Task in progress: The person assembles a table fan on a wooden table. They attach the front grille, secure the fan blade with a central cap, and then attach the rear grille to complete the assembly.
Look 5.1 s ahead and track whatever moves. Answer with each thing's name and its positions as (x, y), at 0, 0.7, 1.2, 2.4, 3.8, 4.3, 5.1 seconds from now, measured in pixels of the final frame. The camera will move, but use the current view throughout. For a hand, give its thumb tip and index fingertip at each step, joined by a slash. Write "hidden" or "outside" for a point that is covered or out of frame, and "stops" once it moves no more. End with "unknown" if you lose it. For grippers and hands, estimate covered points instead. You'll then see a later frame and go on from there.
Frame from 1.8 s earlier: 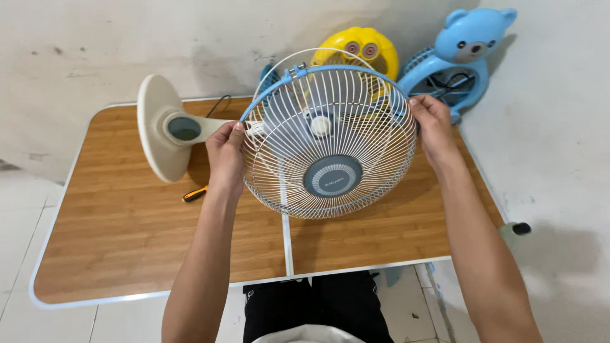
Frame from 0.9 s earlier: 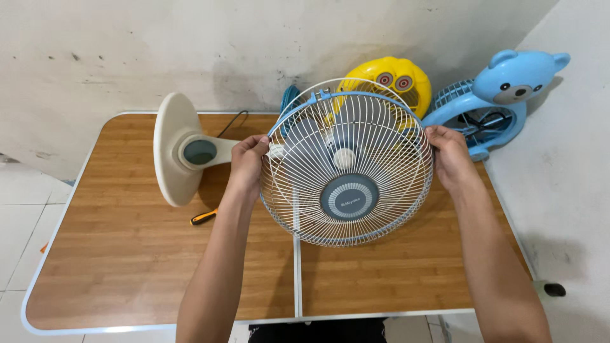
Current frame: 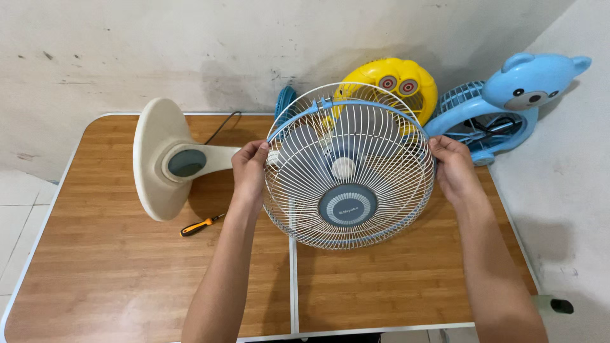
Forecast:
white wire front grille with blue rim: (348, 177) (350, 171) (347, 172) (347, 174) (349, 169) (349, 166) (348, 161)
left hand: (265, 143)/(274, 144) (265, 137)/(273, 137) (268, 135)/(270, 137) (267, 131)/(269, 133) (265, 144)/(270, 140) (263, 180)/(267, 172) (273, 205)/(274, 196)
right hand: (433, 140)/(424, 144) (434, 131)/(424, 133) (428, 129)/(426, 130) (424, 124)/(427, 125) (435, 141)/(430, 134) (433, 180)/(428, 173) (407, 212)/(408, 204)

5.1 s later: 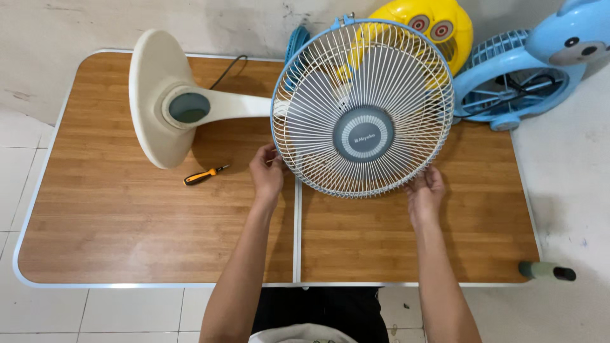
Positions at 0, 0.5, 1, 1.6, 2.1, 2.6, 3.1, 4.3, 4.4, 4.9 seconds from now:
left hand: (279, 156)/(280, 146) (291, 167)/(291, 159) (316, 185)/(314, 177) (317, 184)/(314, 179) (298, 171)/(299, 167) (321, 151)/(282, 146) (324, 160)/(290, 154) (326, 148)/(268, 114) (326, 147)/(268, 115) (326, 128)/(274, 81)
right hand: (419, 170)/(421, 162) (400, 180)/(402, 172) (368, 194)/(375, 183) (367, 197)/(368, 185) (387, 186)/(390, 180) (392, 159)/(408, 166) (399, 155)/(418, 161) (394, 153)/(450, 136) (397, 151)/(452, 134) (403, 141)/(457, 121)

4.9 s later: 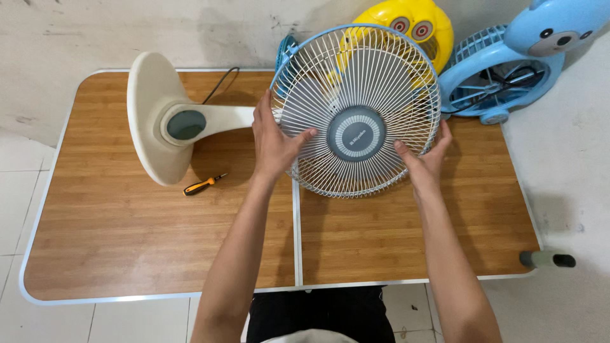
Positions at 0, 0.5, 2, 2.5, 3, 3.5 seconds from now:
white wire front grille with blue rim: (356, 113) (359, 116) (357, 132) stops
orange and black screwdriver: (203, 185) (203, 185) (203, 185) (215, 182) (227, 179) (217, 178)
left hand: (318, 133)/(264, 90) (321, 122)/(270, 81) (284, 157)/(257, 131) (229, 181)/(222, 164) (238, 194)/(226, 178) (235, 176)/(227, 166)
right hand: (394, 141)/(445, 119) (401, 142)/(445, 120) (287, 179)/(286, 146) (253, 196)/(243, 169) (254, 196)/(239, 169) (245, 176)/(229, 161)

